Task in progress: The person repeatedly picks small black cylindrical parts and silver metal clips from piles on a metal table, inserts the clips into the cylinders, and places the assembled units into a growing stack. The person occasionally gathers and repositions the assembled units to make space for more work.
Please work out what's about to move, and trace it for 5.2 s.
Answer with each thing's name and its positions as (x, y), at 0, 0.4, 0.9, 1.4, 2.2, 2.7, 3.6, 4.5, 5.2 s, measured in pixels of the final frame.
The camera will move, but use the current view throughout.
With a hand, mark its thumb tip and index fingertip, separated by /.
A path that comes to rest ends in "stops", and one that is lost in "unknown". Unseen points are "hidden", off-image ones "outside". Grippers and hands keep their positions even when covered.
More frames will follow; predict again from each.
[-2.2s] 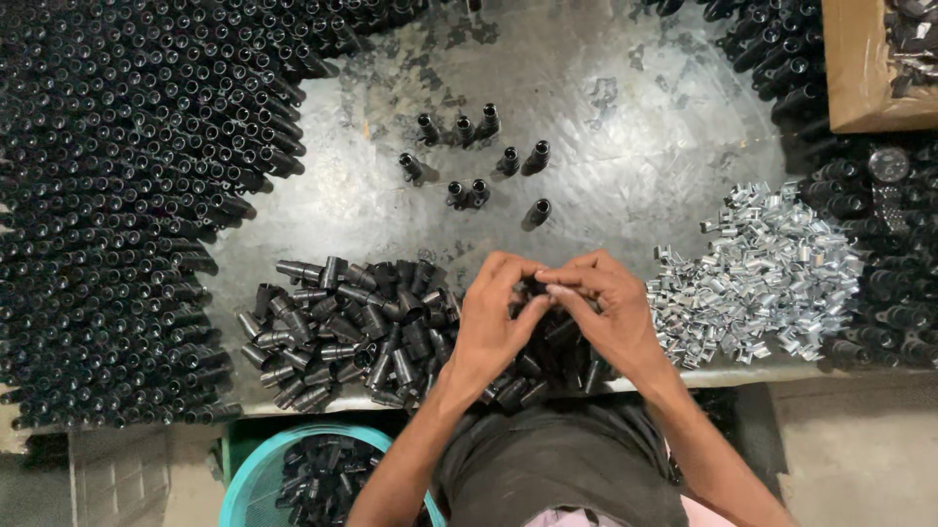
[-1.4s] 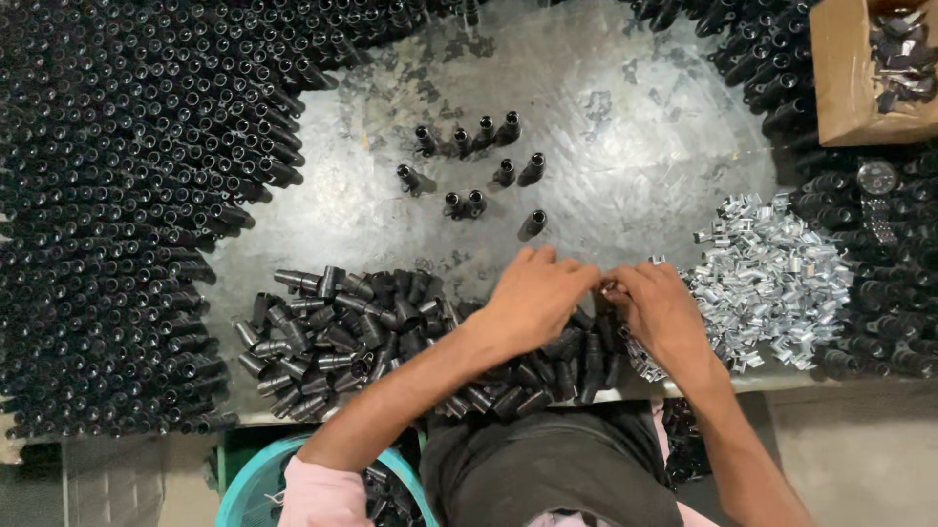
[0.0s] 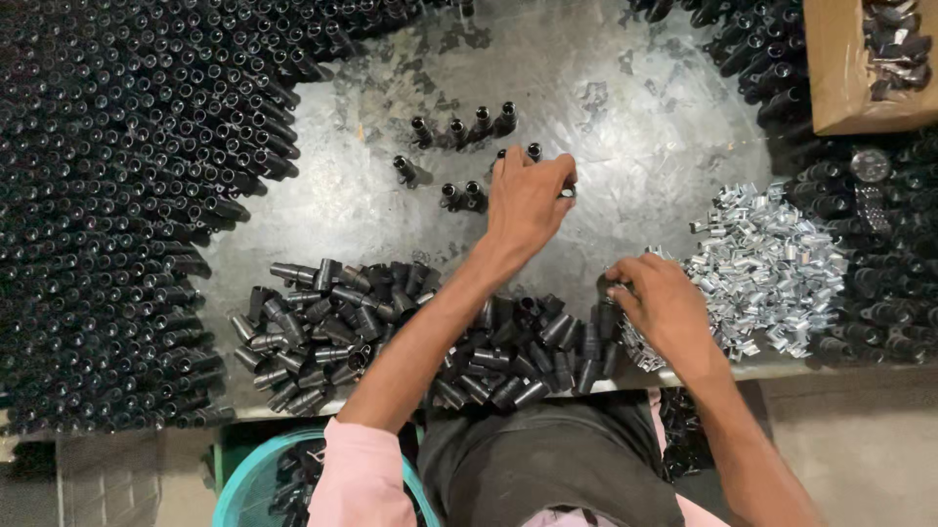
black plastic cylinder: (558, 186) (537, 180) stops
black plastic cylinder: hidden hidden (553, 279) (560, 274) (565, 201) stops
black plastic cylinder: hidden hidden hidden hidden hidden (511, 305) (484, 230) stops
black plastic cylinder: hidden hidden hidden hidden hidden hidden hidden (510, 292) (448, 242)
silver metal clip: hidden (619, 266) (576, 279) (570, 272) hidden hidden hidden hidden hidden
silver metal clip: hidden hidden hidden hidden (601, 263) (532, 295) hidden hidden hidden
left hand: (575, 197)/(570, 175) (551, 302)/(557, 274) (556, 295)/(551, 267) (566, 287)/(561, 260) (478, 304)/(464, 270) (507, 319)/(515, 289) (494, 246)/(470, 209) (515, 299)/(521, 269) (443, 258)/(424, 219)
right hand: (614, 291)/(614, 276) (621, 267)/(618, 248) (582, 281)/(575, 267) (592, 282)/(591, 252) (603, 270)/(602, 251) (548, 295)/(538, 282) (641, 278)/(638, 267) (546, 292)/(534, 276) (642, 271)/(655, 257)

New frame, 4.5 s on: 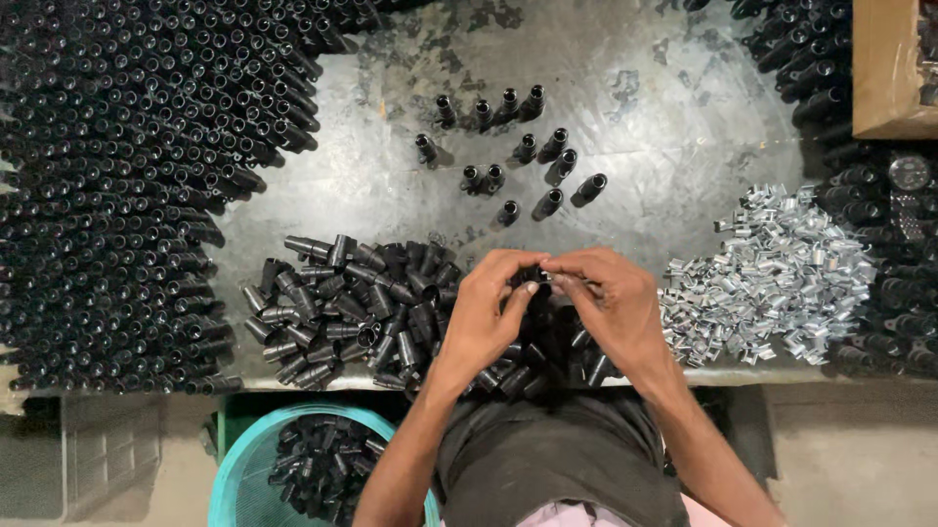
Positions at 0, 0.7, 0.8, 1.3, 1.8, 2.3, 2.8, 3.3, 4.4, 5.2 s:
black plastic cylinder: (528, 277) (468, 221) stops
black plastic cylinder: hidden hidden hidden (496, 290) (497, 301) (407, 184) stops
black plastic cylinder: hidden hidden hidden hidden hidden hidden (490, 279) (518, 289) (400, 133) (400, 133)
silver metal clip: hidden hidden (645, 258) (530, 285) (516, 295) hidden hidden hidden hidden hidden
left hand: (531, 285)/(540, 254) (458, 240)/(441, 199) (447, 253)/(427, 211) (500, 300)/(504, 271) (512, 311)/(508, 281) (419, 214)/(401, 186) (478, 288)/(487, 252) (522, 302)/(520, 267) (416, 230)/(381, 188) (503, 277)/(493, 251)
right hand: (563, 280)/(552, 263) (660, 266)/(675, 252) (649, 262)/(665, 250) (538, 294)/(536, 279) (525, 308)/(518, 283) (667, 265)/(670, 256) (608, 267)/(600, 250) (547, 287)/(541, 273) (638, 259)/(650, 248) (567, 283)/(560, 247)

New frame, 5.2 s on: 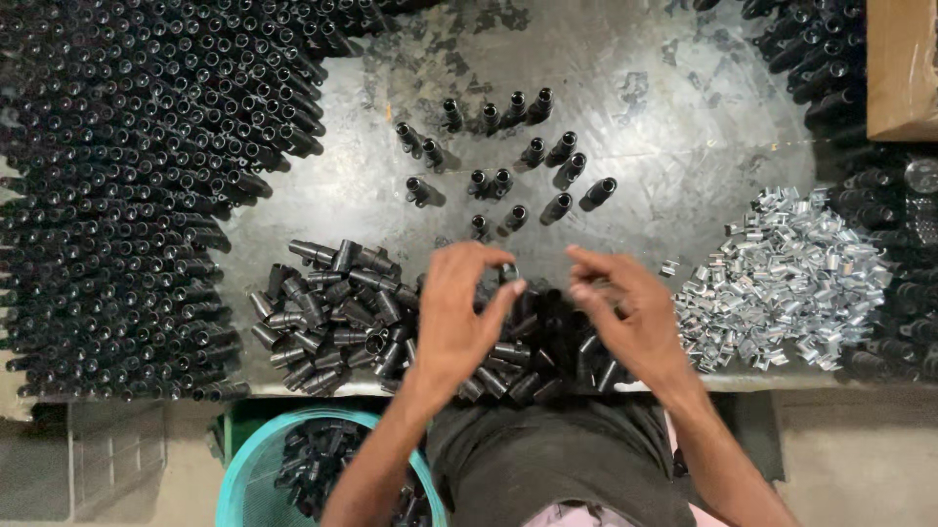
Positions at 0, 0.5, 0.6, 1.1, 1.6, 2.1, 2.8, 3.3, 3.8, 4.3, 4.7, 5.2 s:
black plastic cylinder: (501, 275) (417, 92) stops
black plastic cylinder: hidden hidden hidden (523, 317) (518, 327) (445, 251) (435, 206) stops
black plastic cylinder: hidden hidden hidden hidden hidden hidden (505, 286) (505, 319) (479, 246) stops
black plastic cylinder: hidden hidden hidden hidden hidden hidden hidden hidden hidden (552, 292) (550, 312) (543, 249)
silver metal clip: hidden hidden hidden hidden hidden hidden (550, 294) (514, 317) hidden hidden hidden hidden
left hand: (514, 285)/(505, 259) (441, 155)/(421, 132) (469, 249)/(447, 214) (522, 334)/(528, 286) (523, 337)/(517, 309) (450, 269)/(432, 250) (507, 298)/(497, 276) (518, 329)/(507, 306) (544, 309)/(546, 277) (564, 306)/(564, 280) (560, 330)/(564, 303) (580, 325)/(571, 282)
right hand: (578, 291)/(572, 254) (670, 269)/(673, 256) (665, 265)/(669, 250) (544, 306)/(538, 294) (549, 332)/(542, 313) (646, 291)/(631, 274) (560, 295)/(552, 282) (594, 331)/(582, 300) (666, 260)/(669, 247) (590, 295)/(589, 277) (577, 323)/(567, 301) (672, 270)/(667, 252)

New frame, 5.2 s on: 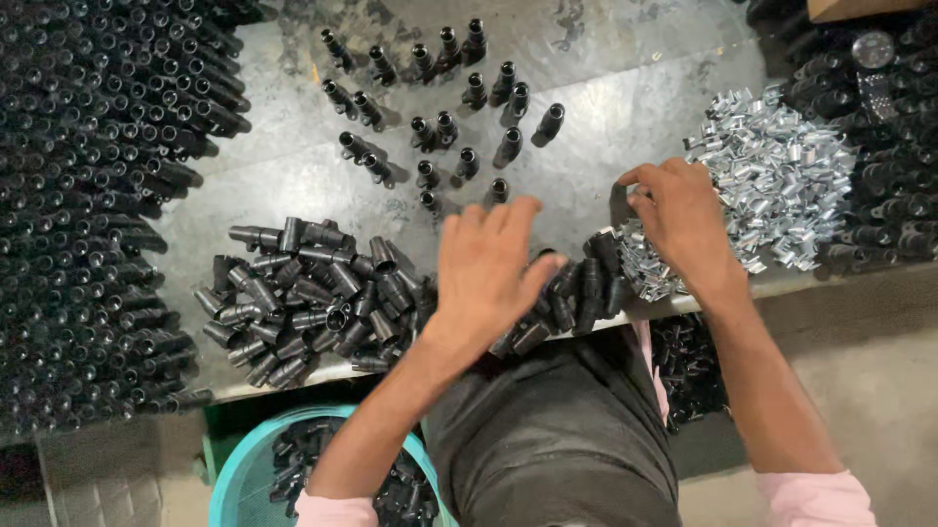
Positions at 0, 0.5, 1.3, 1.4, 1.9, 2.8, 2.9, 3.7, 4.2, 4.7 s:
black plastic cylinder: (548, 124) (548, 124) (548, 124) (548, 124) (548, 124) (548, 124) (548, 124) (521, 121) (476, 12) outside
black plastic cylinder: hidden (529, 264) (543, 289) (563, 252) (531, 155) (531, 155) (531, 155) (516, 147) hidden hidden
black plastic cylinder: hidden hidden hidden hidden hidden (537, 283) (563, 252) (510, 173) hidden hidden
left hand: (547, 269)/(529, 223) (523, 278)/(531, 249) (554, 306)/(565, 271) (564, 270)/(566, 238) (525, 257)/(543, 220) (564, 289)/(531, 247) (555, 290)/(489, 234) (474, 196)/(350, 168) (424, 114)/(302, 105) (344, 23)/(233, 33)
right hand: (633, 200)/(625, 182) (567, 259)/(563, 245) (577, 298)/(557, 280) (643, 245)/(637, 225) (643, 207)/(649, 192) (569, 286)/(557, 256) (577, 259)/(577, 228) (504, 200)/(555, 100) (448, 127)/(500, 30) (371, 44)/outside

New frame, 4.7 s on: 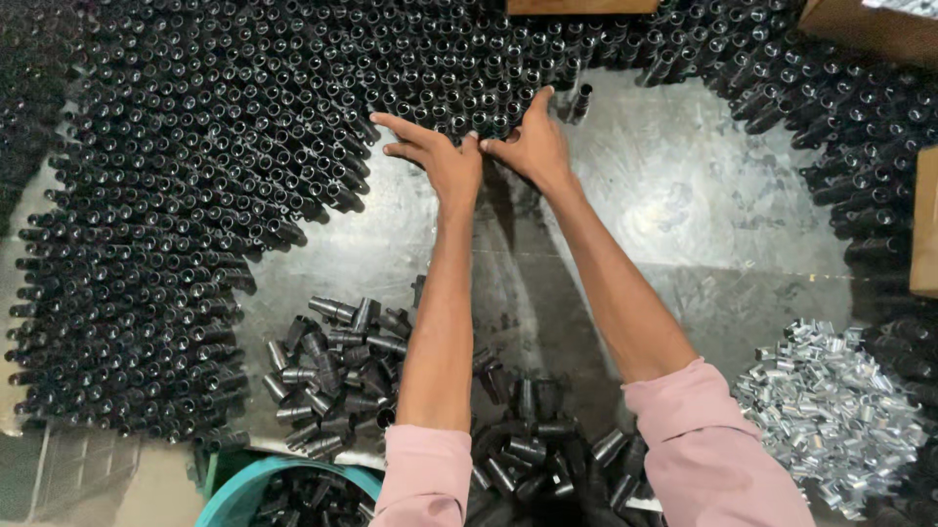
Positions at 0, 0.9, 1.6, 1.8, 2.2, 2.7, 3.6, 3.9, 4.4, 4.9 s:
black plastic cylinder: hidden (438, 279) (565, 125) (577, 96) (570, 110) hidden hidden hidden hidden hidden
black plastic cylinder: hidden hidden hidden hidden hidden hidden (563, 436) (554, 471) (522, 312) (522, 312)
left hand: (474, 133)/(378, 122) (452, 283)/(438, 264) (591, 123)/(566, 108) (597, 100)/(570, 85) (583, 108)/(564, 99) (571, 80)/(557, 56) (562, 444)/(578, 415) (560, 482)/(559, 451) (478, 326)/(457, 308) (561, 447)/(579, 423)
right hand: (488, 148)/(559, 89) (700, 419)/(708, 406) (683, 396)/(687, 383) (682, 395)/(687, 383) (684, 402)/(688, 384) (694, 392)/(699, 372) (599, 449)/(594, 432) (602, 473)/(593, 447) (668, 381)/(662, 365) (582, 438)/(577, 421)

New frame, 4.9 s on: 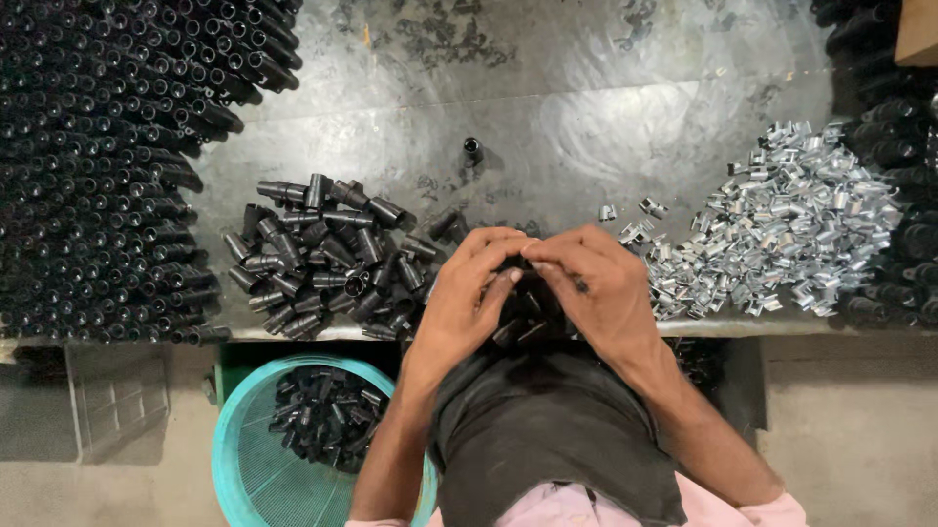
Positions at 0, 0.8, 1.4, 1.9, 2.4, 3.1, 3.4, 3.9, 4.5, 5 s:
black plastic cylinder: (513, 266) (526, 173) stops
black plastic cylinder: hidden hidden (545, 268) (511, 157) (500, 123) stops
black plastic cylinder: hidden hidden hidden hidden hidden (503, 287) (481, 244) (426, 111) stops
black plastic cylinder: hidden hidden hidden hidden hidden hidden hidden hidden (506, 274) (474, 141)
silver metal clip: hidden (622, 209) (563, 266) (519, 155) hidden hidden hidden hidden hidden hidden
left hand: (519, 273)/(533, 243) (519, 246)/(516, 208) (537, 281)/(545, 244) (513, 178)/(503, 158) (435, 219)/(435, 193) (511, 294)/(504, 263) (492, 256)/(473, 238) (471, 226)/(444, 198) (508, 284)/(506, 251) (481, 169)/(470, 145)
right hand: (544, 269)/(536, 251) (629, 211)/(625, 197) (570, 269)/(567, 254) (612, 220)/(612, 195) (624, 258)/(617, 239) (532, 285)/(527, 269) (578, 260)/(585, 218) (634, 205)/(627, 193) (531, 270)/(524, 254) (633, 215)/(617, 189)

